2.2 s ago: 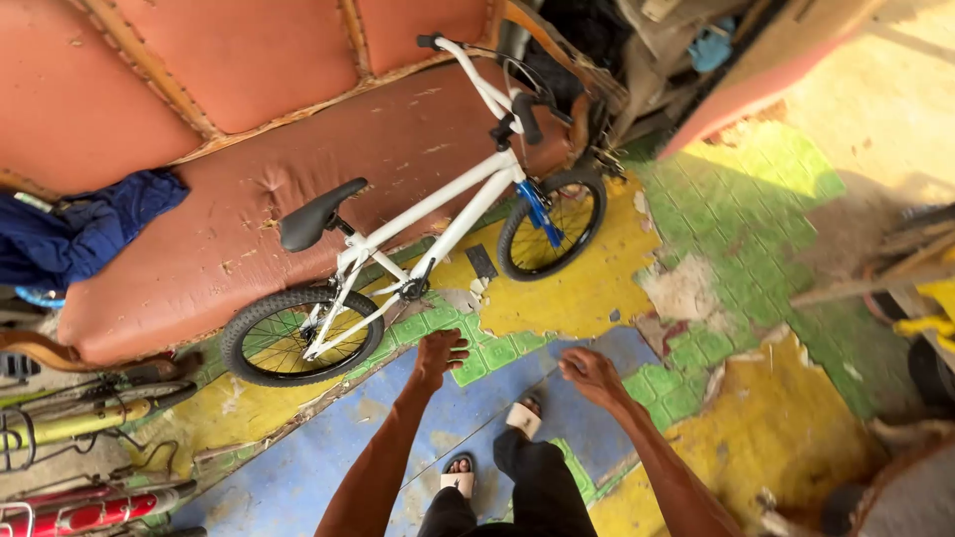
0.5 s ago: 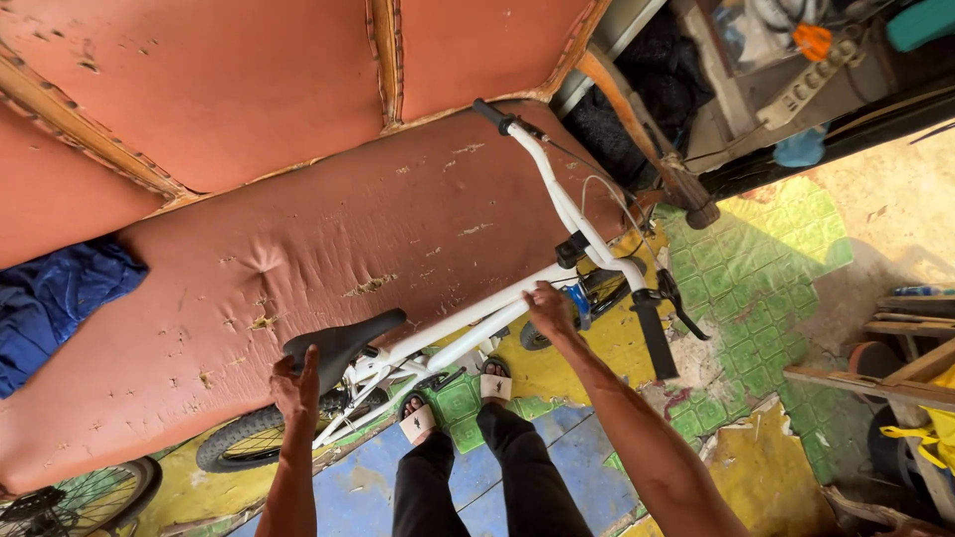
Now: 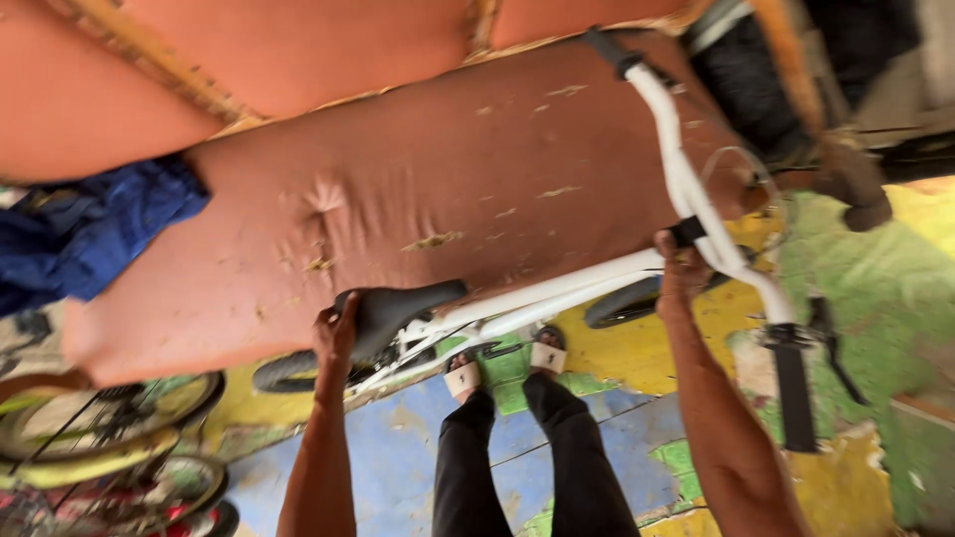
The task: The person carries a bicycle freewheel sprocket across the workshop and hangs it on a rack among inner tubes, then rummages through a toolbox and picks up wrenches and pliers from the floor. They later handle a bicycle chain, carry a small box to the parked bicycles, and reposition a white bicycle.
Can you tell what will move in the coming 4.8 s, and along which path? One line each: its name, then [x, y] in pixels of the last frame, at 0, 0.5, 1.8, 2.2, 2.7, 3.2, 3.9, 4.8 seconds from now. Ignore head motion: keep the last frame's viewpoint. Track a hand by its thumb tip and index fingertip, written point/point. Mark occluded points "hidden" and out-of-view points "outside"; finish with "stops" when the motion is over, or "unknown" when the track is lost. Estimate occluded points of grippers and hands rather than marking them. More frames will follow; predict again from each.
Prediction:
white BMX bicycle: [530, 301] [529, 307] [545, 378] [548, 384] [554, 382] [558, 337] [570, 326] [578, 322]
left hand: [360, 279]/[338, 298] [352, 289]/[364, 313] [371, 415]/[378, 431] [381, 427]/[387, 438] [375, 435]/[382, 443] [379, 386]/[384, 394] [401, 365]/[404, 366] [411, 348]/[416, 365]
right hand: [664, 224]/[701, 219] [673, 221]/[701, 222] [713, 346]/[724, 347] [735, 353]/[729, 353] [760, 334]/[753, 335] [761, 285]/[752, 284] [785, 257]/[775, 253] [796, 267]/[789, 271]

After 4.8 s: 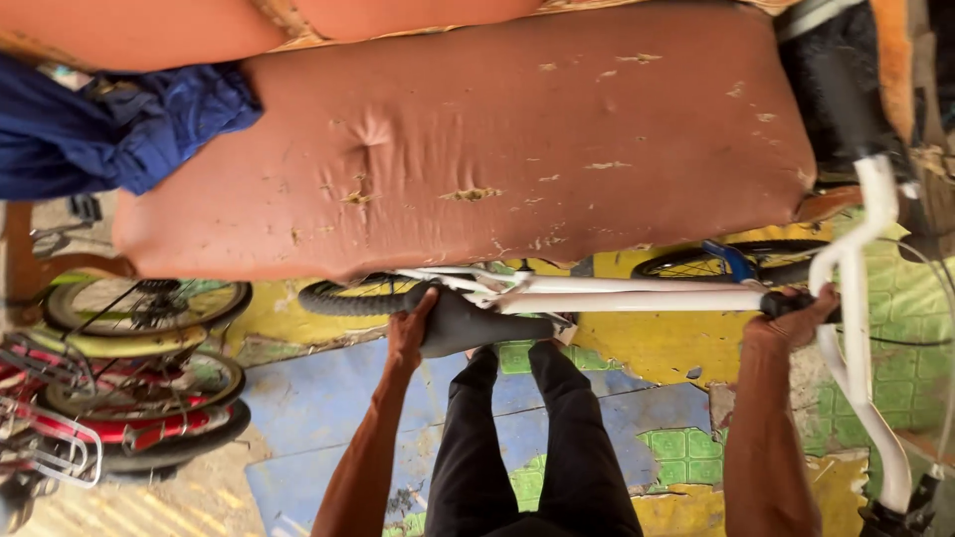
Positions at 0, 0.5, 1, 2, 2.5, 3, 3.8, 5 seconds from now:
white BMX bicycle: [597, 297] [581, 290] [581, 285] [568, 277] [617, 268] stops
left hand: [434, 292]/[435, 308] [414, 277]/[413, 296] [413, 272]/[384, 285] [378, 307]/[340, 303] [420, 291]/[376, 282] [562, 219]/[493, 168] [767, 300]/[755, 232] outside
right hand: [835, 281]/[826, 283] [809, 260]/[799, 258] [794, 271]/[791, 276] [690, 253]/[657, 259] [618, 244]/[649, 212] [653, 268]/[642, 254] [829, 528]/[801, 459] outside

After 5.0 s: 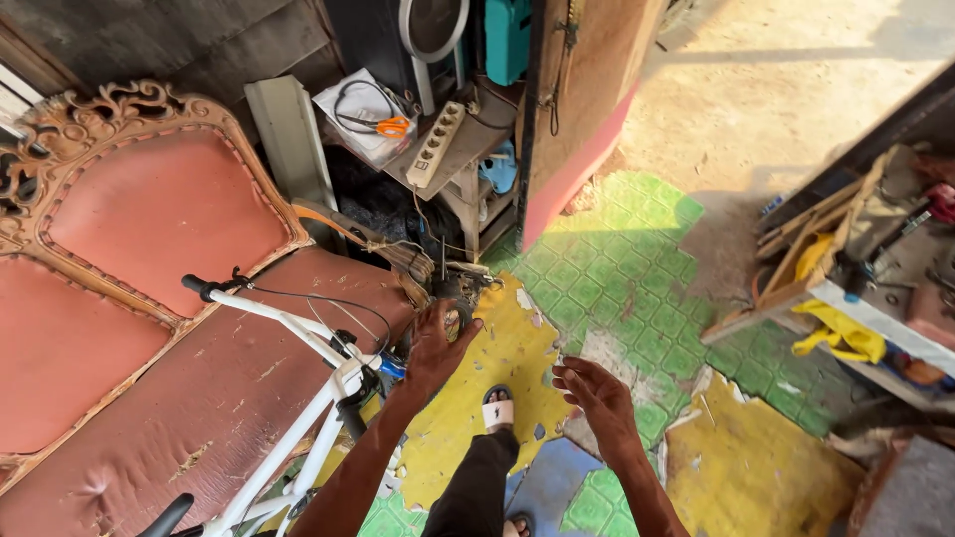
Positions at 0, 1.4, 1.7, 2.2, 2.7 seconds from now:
orange-handled scissors: [380, 127] [380, 127] [383, 121] [374, 105] [368, 108]
left hand: [481, 323]/[455, 301] [392, 94]/[396, 118] [395, 99]/[405, 110] [381, 102]/[394, 109] [368, 113]/[358, 115]
right hand: [570, 375]/[564, 362] [560, 174]/[556, 184] [565, 181]/[563, 191] [541, 176]/[543, 189] [556, 187]/[557, 199]

